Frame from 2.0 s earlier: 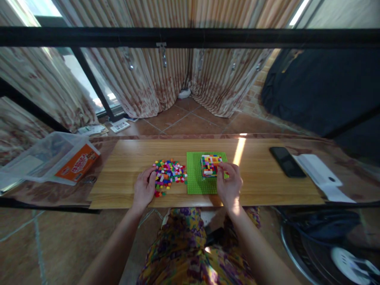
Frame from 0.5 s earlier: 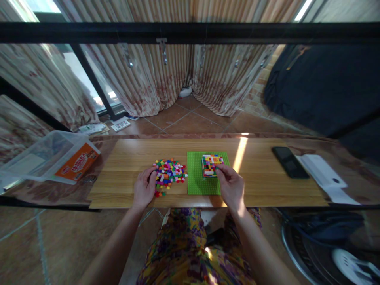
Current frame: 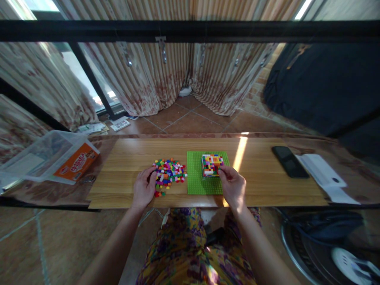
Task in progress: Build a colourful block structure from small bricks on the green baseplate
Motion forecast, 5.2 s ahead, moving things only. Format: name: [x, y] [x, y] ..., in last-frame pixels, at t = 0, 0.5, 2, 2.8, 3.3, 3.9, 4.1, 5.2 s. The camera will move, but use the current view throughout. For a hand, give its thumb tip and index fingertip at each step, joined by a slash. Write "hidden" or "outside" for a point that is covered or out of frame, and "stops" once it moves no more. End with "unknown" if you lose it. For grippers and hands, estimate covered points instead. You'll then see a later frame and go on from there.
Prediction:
small purple brick: [218, 169] [214, 169] [210, 166] [210, 166] [211, 166] [216, 166] [213, 165] [216, 166]
right hand: [220, 171]/[219, 168] [217, 171]/[215, 168] [212, 168]/[209, 165] [212, 168]/[210, 165] [214, 168]/[211, 165] [219, 167]/[216, 165] [216, 168]/[213, 166] [219, 168]/[214, 166]

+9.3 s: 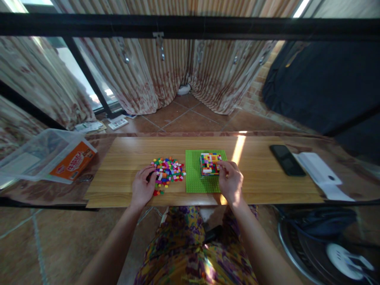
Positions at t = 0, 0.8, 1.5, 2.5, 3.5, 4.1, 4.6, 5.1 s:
right hand: [222, 167]/[216, 164] [221, 171]/[213, 164] [202, 177]/[196, 172] [216, 171]/[211, 168] [218, 164]/[214, 164] [221, 167]/[213, 165] [219, 169]/[213, 165] [159, 196]/[157, 197]

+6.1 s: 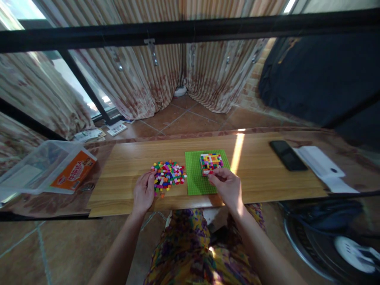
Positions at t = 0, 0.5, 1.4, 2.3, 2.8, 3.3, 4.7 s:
small red brick: [211, 173] [220, 165] stops
right hand: [209, 175]/[211, 174] [223, 166]/[221, 166] [222, 166]/[218, 167] [221, 164]/[218, 166] [221, 164]/[218, 166] [221, 162]/[222, 163] [169, 192]/[166, 193]

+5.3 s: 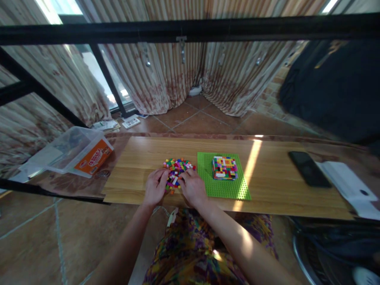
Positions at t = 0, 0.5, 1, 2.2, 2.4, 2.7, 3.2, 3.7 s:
small orange-red brick: [180, 177] [217, 178] [230, 171] [230, 173] [230, 173] [229, 172] [232, 173] [229, 171]
right hand: [179, 179]/[178, 180] [219, 179]/[216, 176] [233, 170]/[230, 169] [232, 172]/[230, 172] [233, 171]/[231, 174] [231, 170]/[230, 173] [234, 171]/[231, 175] [231, 170]/[229, 174]

